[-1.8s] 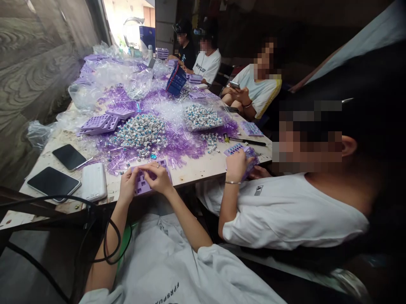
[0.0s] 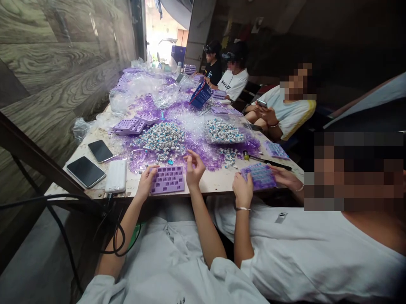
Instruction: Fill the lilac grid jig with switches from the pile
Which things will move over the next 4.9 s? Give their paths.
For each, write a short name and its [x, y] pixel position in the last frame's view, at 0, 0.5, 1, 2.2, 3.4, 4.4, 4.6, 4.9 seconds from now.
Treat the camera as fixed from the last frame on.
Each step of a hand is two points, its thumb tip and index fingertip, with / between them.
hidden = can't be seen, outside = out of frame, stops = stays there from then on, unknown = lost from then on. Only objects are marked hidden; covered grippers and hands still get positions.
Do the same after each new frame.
lilac grid jig: [167, 180] [169, 182] [170, 188] [171, 185] [165, 185] stops
small blue and white switch: hidden hidden hidden [182, 149] [164, 169] hidden hidden hidden
left hand: [157, 168]/[158, 167] [163, 175]/[162, 169] [166, 179]/[166, 173] [167, 178]/[166, 171] [164, 177]/[162, 168] [160, 182]/[163, 168] [160, 181]/[163, 170] [159, 180]/[164, 172]
right hand: [203, 171]/[198, 164] [189, 156]/[187, 152] [180, 165]/[178, 163] [181, 155]/[180, 146] [166, 174]/[166, 166] [157, 176]/[156, 166] stops

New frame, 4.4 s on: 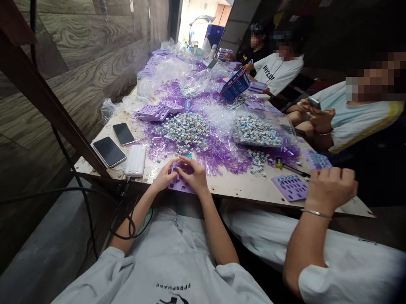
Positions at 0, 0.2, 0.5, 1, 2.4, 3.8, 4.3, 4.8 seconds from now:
lilac grid jig: [182, 177] [182, 178] [184, 177] [185, 179] [187, 177] [188, 178] [191, 179] [187, 182]
left hand: [178, 174]/[183, 160] [178, 173]/[183, 162] [178, 171]/[183, 165] [180, 173]/[184, 166] [181, 164]/[182, 163] stops
right hand: [176, 168]/[176, 157] [178, 168]/[178, 159] [178, 168]/[179, 158] [180, 169]/[179, 160] [203, 160]/[200, 153] unknown

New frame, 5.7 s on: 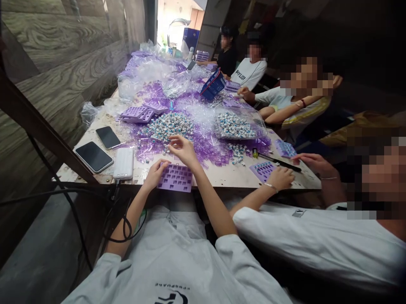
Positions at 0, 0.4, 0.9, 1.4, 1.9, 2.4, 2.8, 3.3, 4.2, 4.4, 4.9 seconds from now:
small blue and white switch: [169, 144] [174, 163] hidden hidden hidden hidden hidden hidden hidden hidden hidden
small blue and white switch: hidden hidden hidden hidden hidden hidden [166, 153] [177, 154] [173, 165] hidden hidden
left hand: [167, 162]/[170, 164] [168, 165]/[172, 163] [170, 164]/[172, 162] [170, 164]/[172, 163] [170, 164]/[172, 163] [170, 165]/[171, 166] [170, 164]/[171, 165] [168, 162]/[170, 163] [174, 167]/[170, 165] [173, 166]/[170, 164] [170, 164]/[166, 165]
right hand: [168, 146]/[167, 140] [176, 166]/[174, 162] [172, 167]/[170, 164] [172, 167]/[170, 165] [172, 169]/[170, 166] [169, 154]/[168, 156] [169, 156]/[167, 156] [177, 158]/[177, 154] [173, 168]/[170, 164] [173, 170]/[169, 163] [178, 165]/[175, 162]

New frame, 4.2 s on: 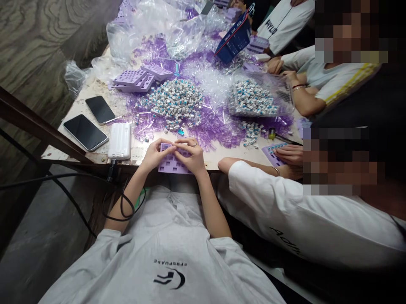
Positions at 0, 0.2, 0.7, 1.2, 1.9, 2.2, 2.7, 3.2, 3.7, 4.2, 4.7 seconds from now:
small blue and white switch: hidden hidden hidden hidden [176, 127] [182, 126] [173, 145] [173, 145] [173, 146] [174, 145] hidden
left hand: [176, 148]/[172, 146] [175, 147]/[171, 145] [171, 144]/[167, 145] [169, 142]/[165, 142] [170, 142]/[167, 145] [173, 145]/[170, 148] [170, 142]/[167, 146] stops
right hand: [175, 149]/[171, 145] [174, 151]/[170, 144] [180, 146]/[177, 143] [179, 137]/[175, 138] [179, 129]/[176, 129] [181, 128]/[182, 127] [177, 149]/[174, 147] [175, 149]/[174, 146] [176, 148]/[174, 146] [174, 150]/[174, 145] [215, 120]/[209, 116]

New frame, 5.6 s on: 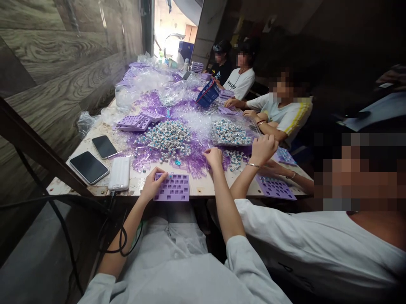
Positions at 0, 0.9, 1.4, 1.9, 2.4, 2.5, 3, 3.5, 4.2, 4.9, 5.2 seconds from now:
right hand: [203, 154]/[204, 153] [204, 151]/[204, 151] [204, 152]/[201, 149] [188, 172]/[181, 168] [186, 186]/[179, 175] [184, 186]/[179, 176] [175, 179]/[174, 175] [170, 179]/[168, 176] [171, 181]/[171, 170] [172, 180]/[181, 164] [172, 181]/[180, 165]

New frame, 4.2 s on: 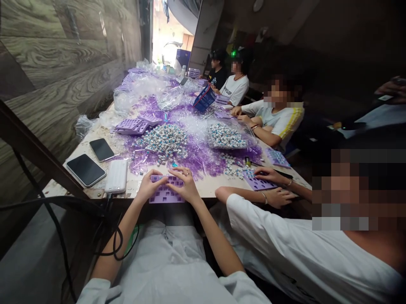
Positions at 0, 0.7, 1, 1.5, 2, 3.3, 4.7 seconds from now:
small blue and white switch: hidden hidden hidden hidden hidden [171, 157] [169, 178]
right hand: [168, 183]/[168, 171] [169, 181]/[177, 166] [169, 183]/[177, 167] [172, 160]/[171, 159] [168, 161]/[168, 160] [171, 159]/[169, 158] [170, 181]/[168, 178]

